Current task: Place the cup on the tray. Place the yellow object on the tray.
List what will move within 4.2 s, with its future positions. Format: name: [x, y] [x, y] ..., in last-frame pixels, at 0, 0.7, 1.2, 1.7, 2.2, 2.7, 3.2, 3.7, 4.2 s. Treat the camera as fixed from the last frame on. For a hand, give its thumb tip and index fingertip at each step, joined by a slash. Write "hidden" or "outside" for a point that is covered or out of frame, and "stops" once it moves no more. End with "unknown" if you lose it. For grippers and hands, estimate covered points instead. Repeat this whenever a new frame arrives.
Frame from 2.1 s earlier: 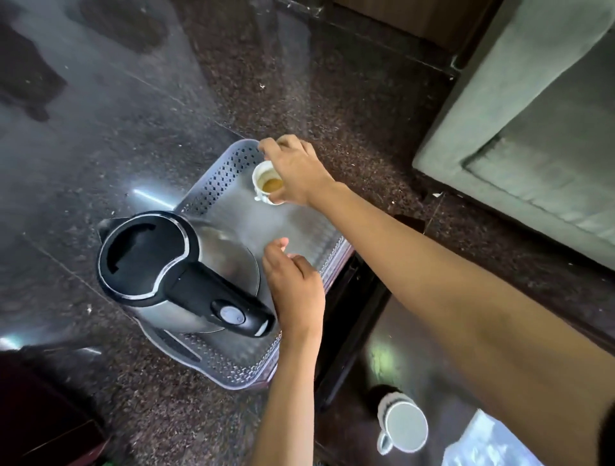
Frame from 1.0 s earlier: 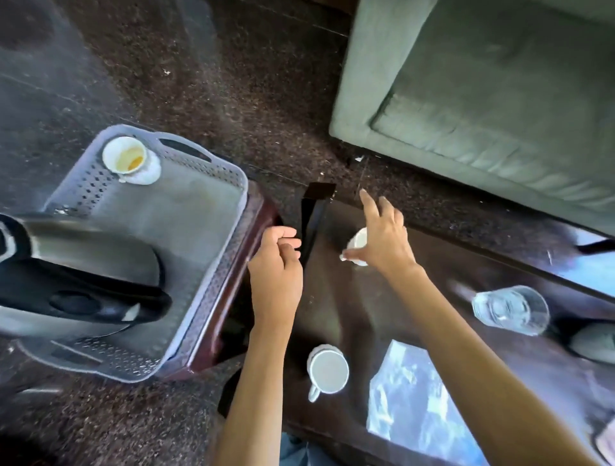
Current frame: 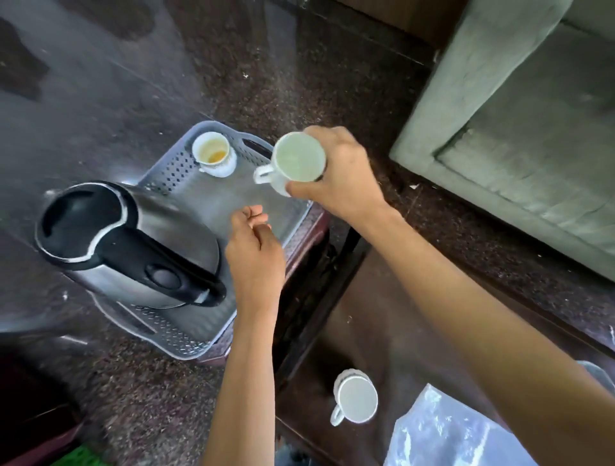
plain white mug: [295, 162] [238, 174] stops
small white textured cup: [356, 397] [356, 397] [356, 397] [356, 397] [363, 350] [278, 182] [270, 193] stops
left hand: [254, 224]/[260, 212] [247, 229]/[251, 213] [270, 223]/[273, 216] [323, 328]/[328, 321] [307, 328]/[312, 322] [270, 262]/[274, 253] [264, 261]/[265, 249] [282, 280]/[291, 273] [440, 385]/[451, 380]
right hand: [283, 185]/[303, 148] [240, 191]/[238, 152] [305, 219]/[323, 184] [345, 431]/[350, 368] [357, 367]/[377, 327] [276, 206]/[279, 158] [274, 204]/[271, 169] [307, 217]/[316, 179] [489, 403]/[492, 381]

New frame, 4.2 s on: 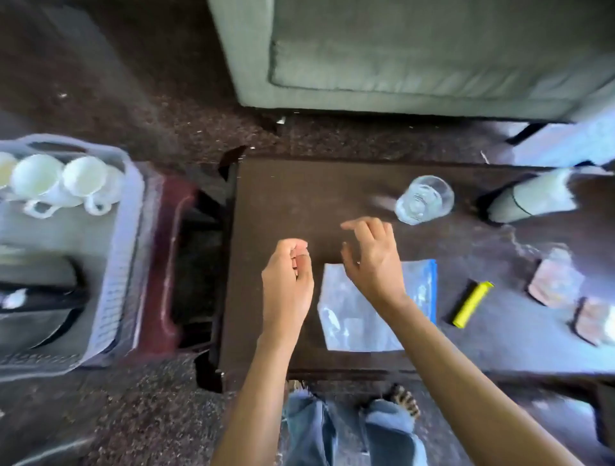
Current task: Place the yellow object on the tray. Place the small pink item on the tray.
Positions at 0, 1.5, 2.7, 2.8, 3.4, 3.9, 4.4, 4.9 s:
yellow sealing clip: [472, 305] [372, 214] [30, 225] [28, 225] [39, 227] stops
left hand: [300, 253]/[308, 245] [295, 243]/[302, 234] [149, 276]/[148, 270] [149, 277]/[149, 271] [145, 265]/[150, 256] [292, 259]/[299, 253] [457, 283]/[463, 280] [505, 310]/[510, 307]
right hand: [352, 245]/[346, 228] [382, 234]/[377, 224] [71, 234]/[63, 226] [83, 237]/[75, 230] [75, 195]/[87, 196] [316, 211]/[315, 213] [501, 271]/[499, 269] [569, 315]/[570, 304]

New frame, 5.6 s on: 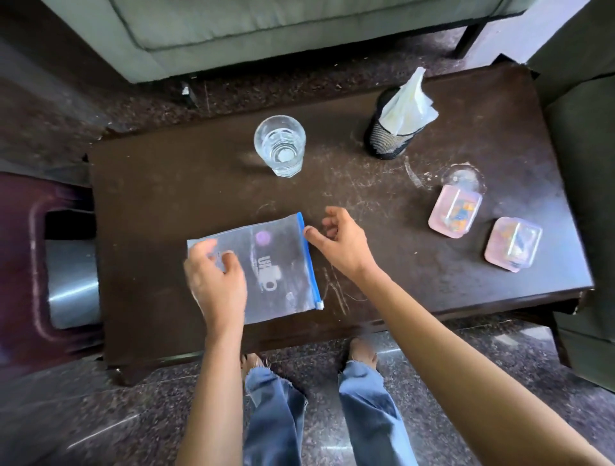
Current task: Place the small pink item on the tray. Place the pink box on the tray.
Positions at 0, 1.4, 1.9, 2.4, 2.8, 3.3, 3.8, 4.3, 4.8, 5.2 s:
small pink-purple cap: [262, 237] [258, 235] [61, 189] outside outside outside outside stops
left hand: [224, 255]/[214, 245] [157, 264]/[143, 255] outside outside outside outside outside [47, 219]/[47, 206] [340, 228]/[337, 216] [458, 234]/[434, 198]
right hand: [305, 229]/[325, 211] [257, 232]/[260, 233] [47, 185]/[51, 179] outside outside outside outside [69, 149]/[68, 143] [399, 193]/[396, 181] [514, 236]/[541, 223]

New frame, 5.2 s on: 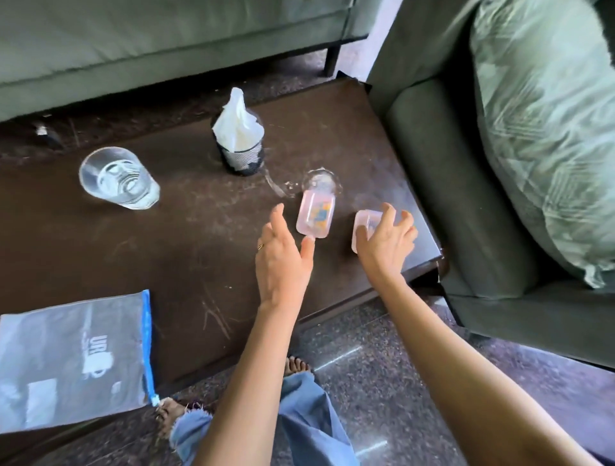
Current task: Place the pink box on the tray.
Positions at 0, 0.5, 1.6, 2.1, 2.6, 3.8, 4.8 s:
small pink box: [316, 213] [321, 206] [274, 223] [225, 229] outside outside outside
small pink box: [368, 231] [352, 227] [346, 220] stops
left hand: [307, 235]/[279, 206] [338, 215]/[307, 179] [233, 232]/[231, 217] [144, 242]/[148, 223] outside outside outside
right hand: [366, 226]/[386, 210] [346, 225]/[369, 205] [290, 232]/[307, 207] [224, 254]/[248, 213] outside outside [60, 206]/[41, 176]

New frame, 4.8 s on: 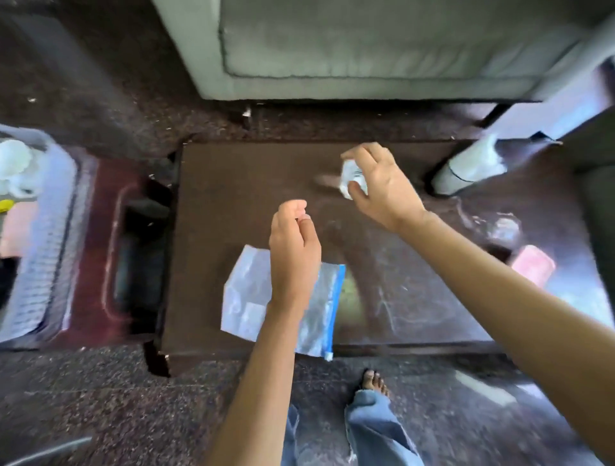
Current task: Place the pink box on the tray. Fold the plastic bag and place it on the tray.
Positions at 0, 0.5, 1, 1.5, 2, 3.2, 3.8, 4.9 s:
small pink box: [531, 266] [524, 264] [517, 261] [390, 190] [107, 128] outside outside hidden
clear plastic bag with blue zipper: [274, 303] [274, 303] [274, 303] [274, 303] [274, 303] [274, 303] [274, 303] [321, 277]
left hand: [298, 217]/[304, 204] [444, 250]/[449, 239] [447, 260]/[450, 251] [323, 222]/[330, 211] [107, 223]/[116, 208] [89, 229]/[98, 214] [235, 261]/[242, 246] [300, 279]/[292, 251]
right hand: [356, 185]/[349, 160] [492, 265]/[520, 240] [496, 270]/[534, 269] [393, 223]/[403, 178] [157, 147]/[104, 101] [35, 179]/outside [282, 237]/[285, 210] [306, 270]/[311, 247]

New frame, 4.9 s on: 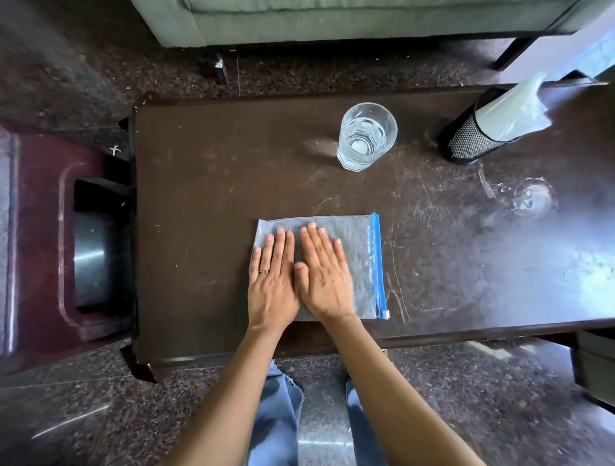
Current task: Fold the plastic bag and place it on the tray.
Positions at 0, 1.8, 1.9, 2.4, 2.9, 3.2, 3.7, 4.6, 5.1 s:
clear plastic bag with blue zipper: [320, 267] [344, 254] [344, 252] [350, 260] [349, 259] [347, 258] [350, 268] [30, 182] outside
left hand: [295, 269]/[284, 236] [357, 277]/[342, 233] [354, 275]/[344, 235] [369, 287]/[369, 245] [396, 296]/[367, 241] [392, 296]/[367, 245] [321, 255]/[318, 234] outside outside
right hand: [301, 260]/[307, 231] [341, 257]/[349, 227] [340, 259]/[348, 229] [386, 254]/[380, 226] [393, 258]/[394, 243] [381, 257]/[386, 248] [366, 265]/[373, 271] [122, 205]/[112, 198] outside

